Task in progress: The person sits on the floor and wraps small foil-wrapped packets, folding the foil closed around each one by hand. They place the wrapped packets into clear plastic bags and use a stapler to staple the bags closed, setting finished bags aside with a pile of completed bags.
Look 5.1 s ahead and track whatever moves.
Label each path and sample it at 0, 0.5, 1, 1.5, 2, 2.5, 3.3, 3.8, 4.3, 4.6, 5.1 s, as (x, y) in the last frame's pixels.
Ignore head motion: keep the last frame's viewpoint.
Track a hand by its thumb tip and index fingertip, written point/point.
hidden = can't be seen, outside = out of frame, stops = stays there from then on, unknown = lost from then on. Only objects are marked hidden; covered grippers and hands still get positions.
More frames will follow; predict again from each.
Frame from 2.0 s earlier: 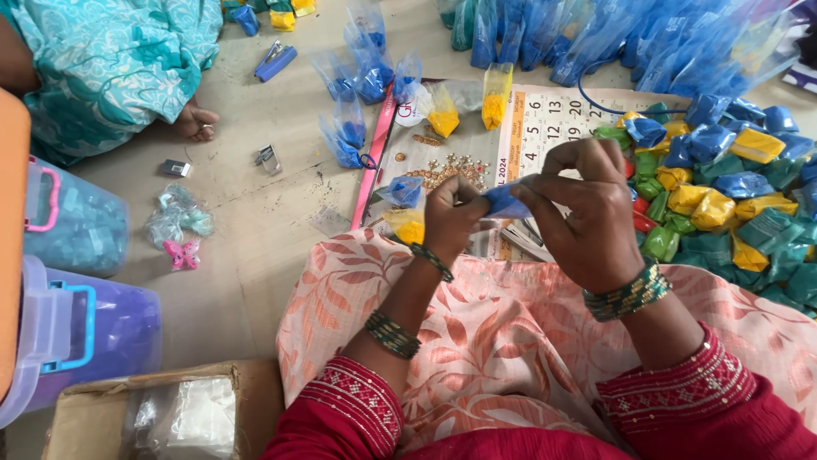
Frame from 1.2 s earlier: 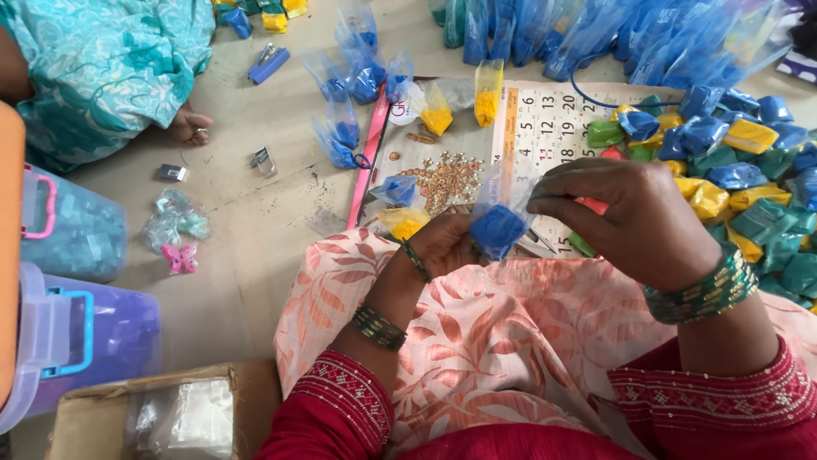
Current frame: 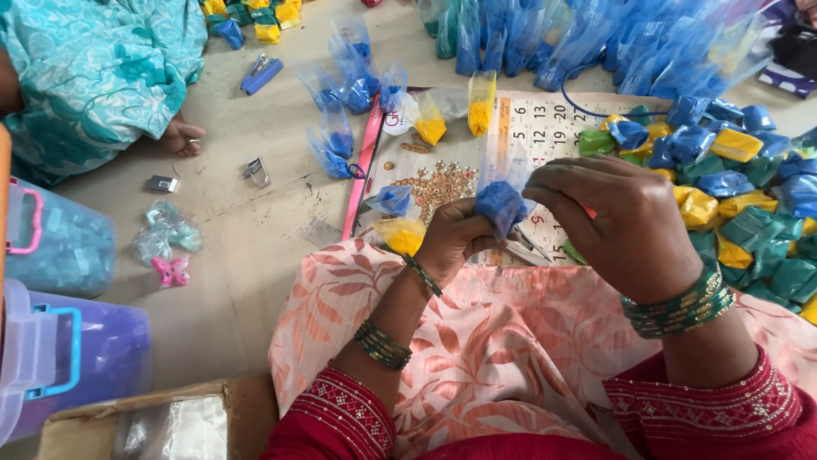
small plastic bag of blue powder: (502, 206) (489, 200) (516, 197) (514, 195) (510, 194) (518, 198) (511, 229) (503, 221) (489, 210) (490, 213) (485, 230)
left hand: (494, 221)/(507, 212) (487, 219)/(490, 211) (500, 226)/(497, 219) (503, 218)/(489, 202) (501, 213)/(483, 204) (511, 226)/(494, 207) (522, 233)/(505, 219) (503, 215)/(495, 205) (474, 197)/(467, 191) (478, 200)/(470, 194) (489, 213)/(482, 202)
right hand: (536, 197)/(537, 182) (503, 237)/(526, 163) (512, 222)/(508, 210) (513, 222)/(506, 201) (512, 221)/(503, 208) (517, 225)/(510, 217) (500, 253)/(495, 242) (493, 252)/(487, 257) (499, 225)/(508, 199) (503, 215)/(520, 197) (513, 212)/(518, 199)

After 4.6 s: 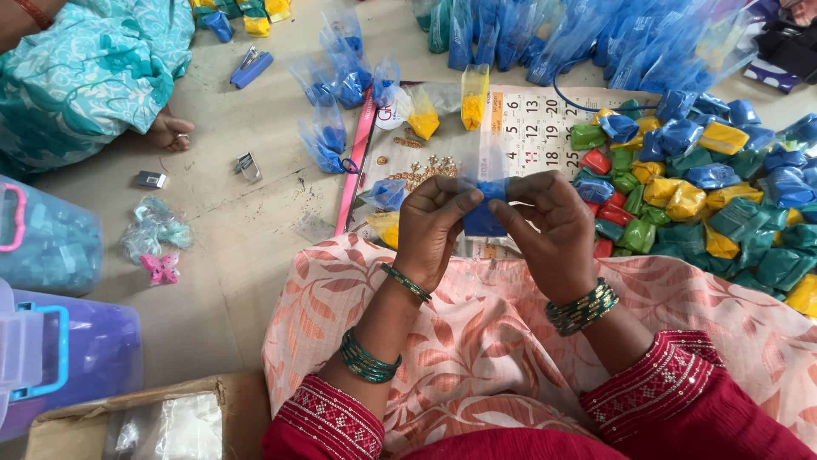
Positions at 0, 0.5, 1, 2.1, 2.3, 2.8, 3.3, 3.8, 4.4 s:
small plastic bag of blue powder: (484, 208) (479, 225) (474, 227) (465, 230) stops
left hand: (472, 195)/(464, 189) (483, 208)/(476, 198) (478, 201)/(467, 189) (435, 196)/(431, 183) (435, 197)/(431, 185) (437, 200)/(435, 188) (436, 201)/(435, 190) (439, 203)/(437, 192) (440, 208)/(440, 195)
right hand: (498, 210)/(514, 192) (507, 207)/(512, 194) (498, 201)/(510, 169) (479, 219)/(483, 217) stops

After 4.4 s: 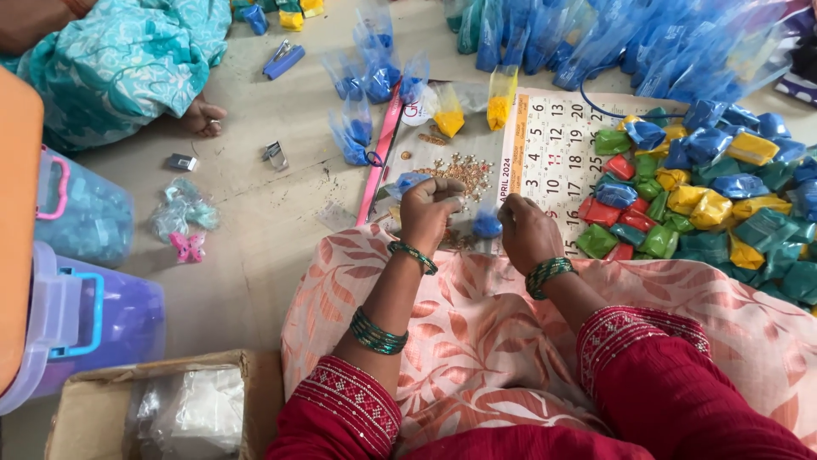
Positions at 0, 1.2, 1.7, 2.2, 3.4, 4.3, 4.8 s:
small plastic bag of blue powder: (486, 224) (537, 172) (542, 180) (540, 181) (531, 205) (513, 206) (511, 207)
left hand: (460, 202)/(461, 189) (524, 204)/(513, 178) (536, 194)/(526, 178) (546, 191)/(534, 175) (519, 177)/(520, 163) (516, 177)/(511, 173) (509, 175)/(505, 174)
right hand: (502, 212)/(506, 212) (582, 144)/(580, 138) (574, 147)/(574, 142) (580, 146)/(581, 138) (548, 168)/(548, 164) (535, 176)/(539, 177) (538, 172)/(534, 165)

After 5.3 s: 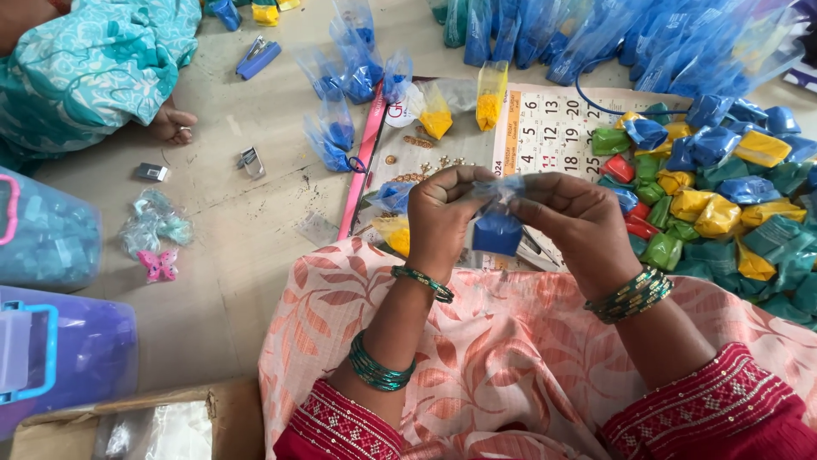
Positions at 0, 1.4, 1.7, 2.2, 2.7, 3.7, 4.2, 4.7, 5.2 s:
small plastic bag of blue powder: (497, 231) (517, 223) (506, 223) (497, 235) (504, 226) (502, 227) (503, 228) (508, 221) (508, 221)
left hand: (493, 191)/(496, 177) (512, 204)/(504, 168) (503, 196)/(502, 172) (498, 190)/(499, 188) (506, 194)/(504, 196) (494, 192)/(500, 177) (485, 192)/(496, 194) (489, 191)/(500, 182) (503, 195)/(500, 201)
right hand: (524, 203)/(519, 186) (530, 191)/(537, 178) (523, 195)/(526, 168) (515, 198)/(511, 195) (529, 190)/(522, 179) (526, 197)/(517, 180) (530, 201)/(513, 196) (525, 199)/(518, 178) (526, 199)/(520, 181)

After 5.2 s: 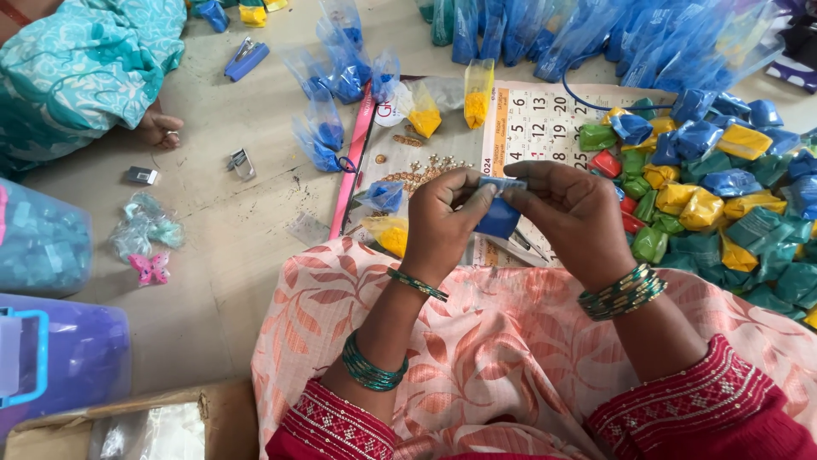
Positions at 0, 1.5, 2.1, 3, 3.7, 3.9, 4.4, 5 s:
small plastic bag of blue powder: (498, 216) (488, 223) (497, 221) (494, 225) (491, 209) (488, 212) (465, 194) (430, 196)
silver and white stapler: (523, 249) (523, 249) (523, 249) (523, 249) (523, 249) (523, 249) (523, 249) (505, 243)
left hand: (493, 190)/(490, 196) (461, 195)/(472, 199) (483, 193)/(486, 198) (502, 206)/(490, 205) (492, 192)/(489, 190) (492, 195)/(490, 194) (473, 183)/(476, 174) (427, 167)/(443, 173)
right hand: (516, 193)/(509, 176) (517, 211)/(499, 197) (527, 210)/(504, 192) (508, 218)/(510, 219) (523, 202)/(511, 196) (515, 207)/(508, 200) (492, 202)/(495, 193) (491, 226)/(507, 217)

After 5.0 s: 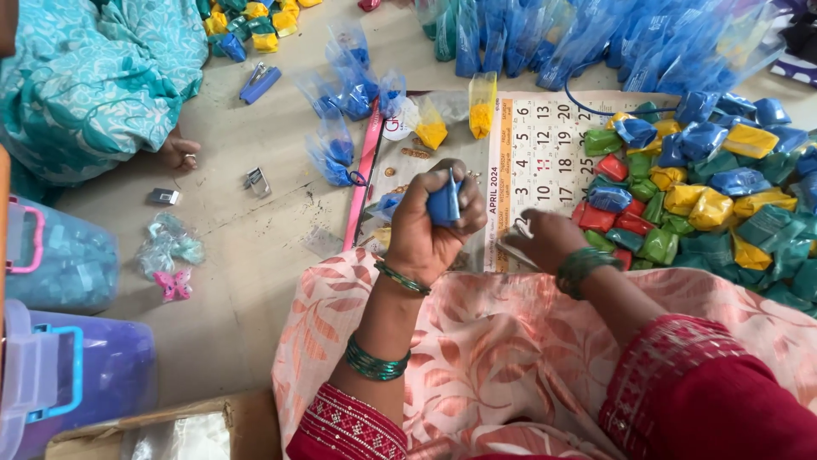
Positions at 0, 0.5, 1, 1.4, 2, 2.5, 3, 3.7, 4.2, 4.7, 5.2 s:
small plastic bag of blue powder: (444, 202) (428, 211) (453, 214) (467, 213) (477, 214) (482, 205) (490, 197) (437, 195) (506, 187) hidden hidden
silver and white stapler: (517, 247) (504, 236) (512, 259) (509, 249) (511, 249) (526, 239) (522, 229) (497, 244) (513, 254) (513, 254) hidden
small plastic bag of yellow powder: (382, 238) (382, 238) (382, 238) (382, 238) (382, 238) (382, 238) (382, 238) (382, 238) (382, 238) (382, 238) (440, 221)
left hand: (440, 174)/(456, 180) (425, 179)/(439, 191) (452, 187)/(463, 189) (482, 205)/(483, 204) (496, 220)/(493, 214) (498, 236)/(500, 211) (504, 209)/(502, 212) (414, 175)/(426, 182) (448, 182)/(456, 186) (348, 178)/(343, 167) (366, 175)/(364, 165)
right hand: (502, 232)/(518, 223) (504, 229)/(502, 225) (510, 289)/(492, 241) (503, 278)/(498, 236) (501, 271)/(494, 238) (511, 257)/(505, 225) (509, 242)/(515, 213) (487, 250)/(503, 231) (538, 191)/(537, 189) (625, 170)/(618, 160) (480, 206)/(477, 202)

